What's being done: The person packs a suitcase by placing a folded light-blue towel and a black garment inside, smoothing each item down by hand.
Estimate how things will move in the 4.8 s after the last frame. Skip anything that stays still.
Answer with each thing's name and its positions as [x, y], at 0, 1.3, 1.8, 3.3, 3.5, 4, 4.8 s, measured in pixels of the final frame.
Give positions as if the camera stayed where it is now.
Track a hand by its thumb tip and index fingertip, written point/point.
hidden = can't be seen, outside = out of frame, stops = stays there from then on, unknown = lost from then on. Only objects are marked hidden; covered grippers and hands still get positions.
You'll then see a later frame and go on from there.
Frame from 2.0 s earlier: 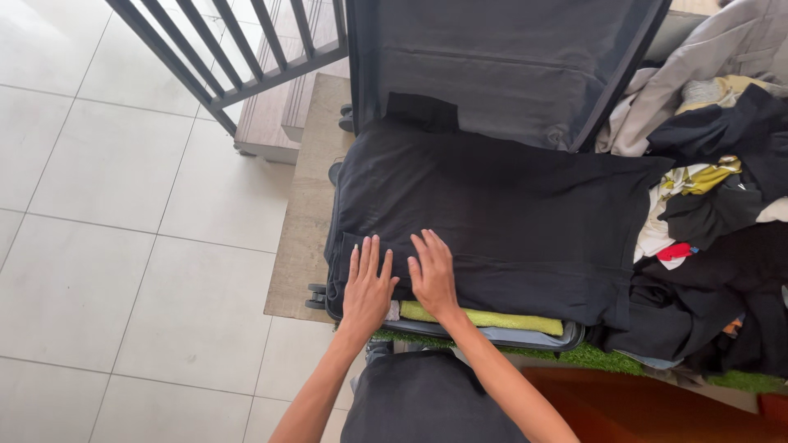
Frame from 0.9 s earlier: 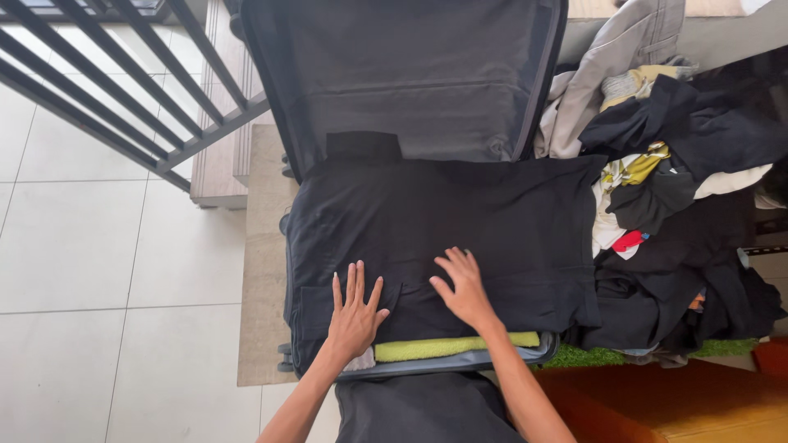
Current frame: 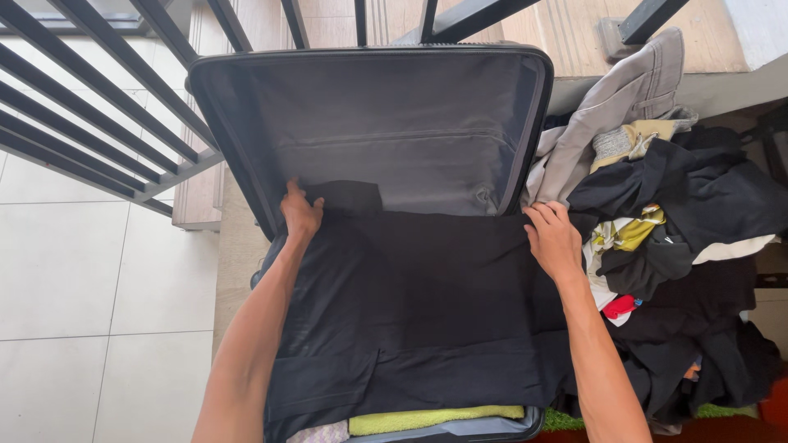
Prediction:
black T-shirt: [416, 305] [413, 348] [410, 344] [423, 346] [419, 341] [414, 350] [415, 343]
left hand: [321, 201]/[294, 179] [292, 386]/[300, 365] [301, 397]/[309, 377] [387, 350]/[377, 316] [394, 355]/[385, 319] [359, 386]/[340, 329] [299, 419]/[305, 406]
right hand: [527, 228]/[526, 210] [547, 296]/[560, 298] [534, 316]/[544, 313] [568, 301]/[580, 285] [537, 286]/[560, 268] [431, 323]/[437, 304] [371, 388]/[359, 378]

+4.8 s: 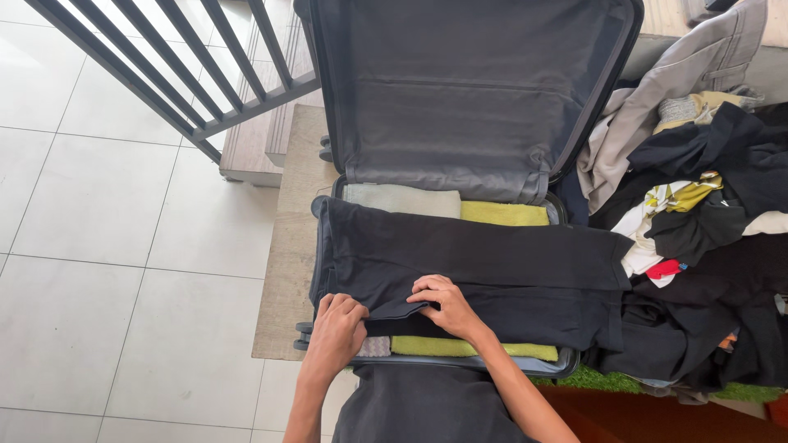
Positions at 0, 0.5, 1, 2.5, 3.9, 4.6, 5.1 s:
left hand: [360, 324]/[367, 313] [371, 240]/[344, 212] [364, 257]/[365, 227] [340, 235]/[342, 214] [323, 319]/[308, 293] [405, 317]/[403, 289] [423, 299]/[412, 267]
right hand: [421, 313]/[412, 301] [419, 241]/[422, 245] [426, 249]/[424, 230] [359, 269]/[376, 220] [340, 305]/[347, 269] [509, 297]/[516, 285] [599, 343]/[586, 341]

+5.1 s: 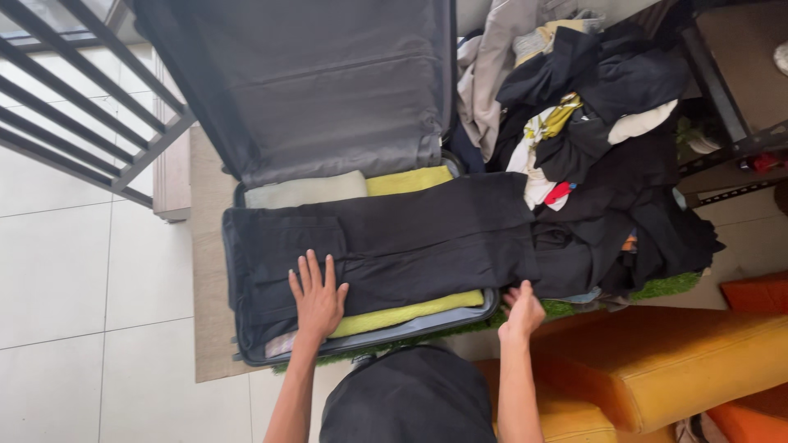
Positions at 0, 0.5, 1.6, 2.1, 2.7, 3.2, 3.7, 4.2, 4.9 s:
black T-shirt: [382, 252] [397, 246] [402, 242] [399, 248] [367, 252] [356, 259] [353, 257] [347, 264] [343, 266]
left hand: [345, 284]/[327, 257] [347, 284]/[330, 257] [545, 269]/[539, 235] [528, 242]/[504, 210] [492, 218]/[488, 203] [469, 228]/[452, 212] [460, 230]/[444, 209] [424, 232]/[418, 210] [395, 254]/[376, 227]
right hand: [526, 284]/[518, 286] [545, 269]/[539, 265] [532, 238]/[516, 228] [556, 210]/[514, 201] [501, 217]/[485, 201] [488, 247]/[498, 228] [481, 256]/[483, 242] [484, 245]/[481, 238] [434, 279]/[448, 241]

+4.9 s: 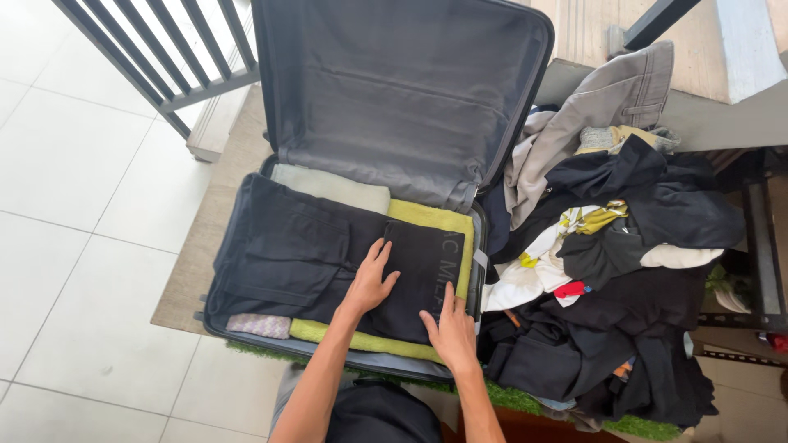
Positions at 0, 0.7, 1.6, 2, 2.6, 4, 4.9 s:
left hand: [396, 273]/[388, 241] [395, 291]/[387, 253] [395, 288]/[388, 259] [395, 279]/[395, 255] [392, 281]/[396, 247] [375, 287]/[380, 256] [360, 286]/[366, 252]
right hand: [423, 314]/[451, 283] [438, 301]/[465, 288] [465, 296]/[464, 294] [450, 295]/[455, 295] [450, 293]/[455, 295] [450, 284]/[454, 292] [440, 281]/[444, 269]

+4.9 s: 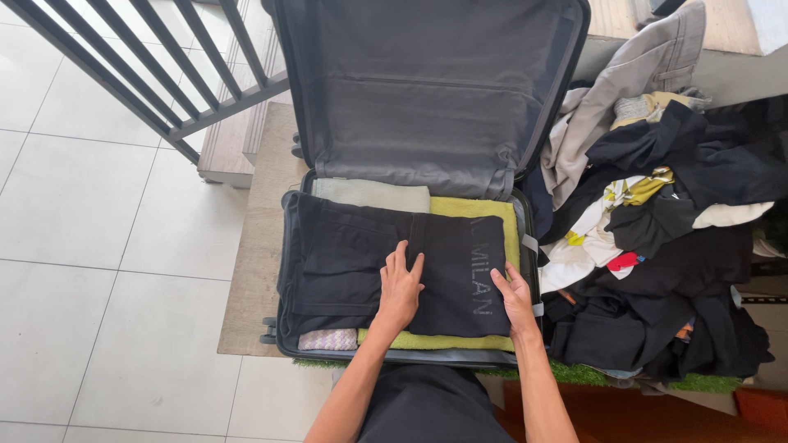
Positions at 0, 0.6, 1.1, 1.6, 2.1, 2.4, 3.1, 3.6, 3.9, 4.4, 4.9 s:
black T-shirt: [396, 268] [346, 261] [341, 265] [340, 266] [344, 264] [373, 235] [397, 267] [468, 265] [480, 257] [471, 247] [445, 249]
left hand: [418, 288]/[419, 255] [375, 250]/[385, 243] [308, 261]/[306, 230] [297, 267]/[280, 239] [293, 274]/[279, 259] [346, 253]/[361, 238] [380, 261]/[400, 253] [415, 260]/[381, 215] [430, 271]/[413, 235] [416, 245]/[408, 229] [447, 187]/[453, 164]
right hand: [494, 272]/[493, 258] [357, 301]/[369, 246] [383, 279]/[392, 264] [378, 274]/[401, 263] [369, 259]/[373, 241] [366, 251]/[371, 204] [484, 264]/[488, 239] [512, 251]/[513, 218] [519, 232]/[507, 207] [508, 224]/[505, 206] [487, 275]/[487, 261]

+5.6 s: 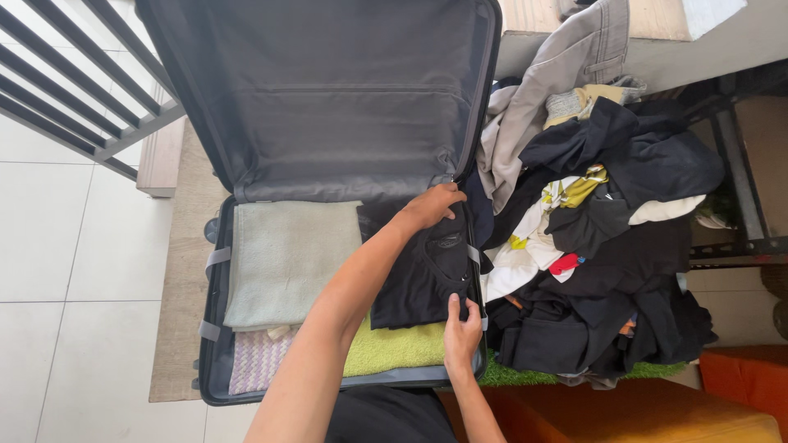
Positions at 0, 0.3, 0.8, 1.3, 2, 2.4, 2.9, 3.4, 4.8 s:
left hand: [452, 218]/[465, 199] [448, 223]/[460, 192] [433, 216]/[446, 180] [367, 285]/[378, 264] [365, 320]/[376, 303] [365, 316]/[368, 301] [387, 256]/[377, 231] [394, 243]/[386, 217] [360, 263]/[345, 222]
right hand: [454, 293]/[463, 296] [443, 304]/[463, 296] [462, 295]/[468, 289] [451, 302]/[474, 287] [457, 328]/[452, 310] [457, 316]/[440, 297] [438, 249]/[450, 226] [422, 236]/[441, 214] [367, 292]/[384, 257]

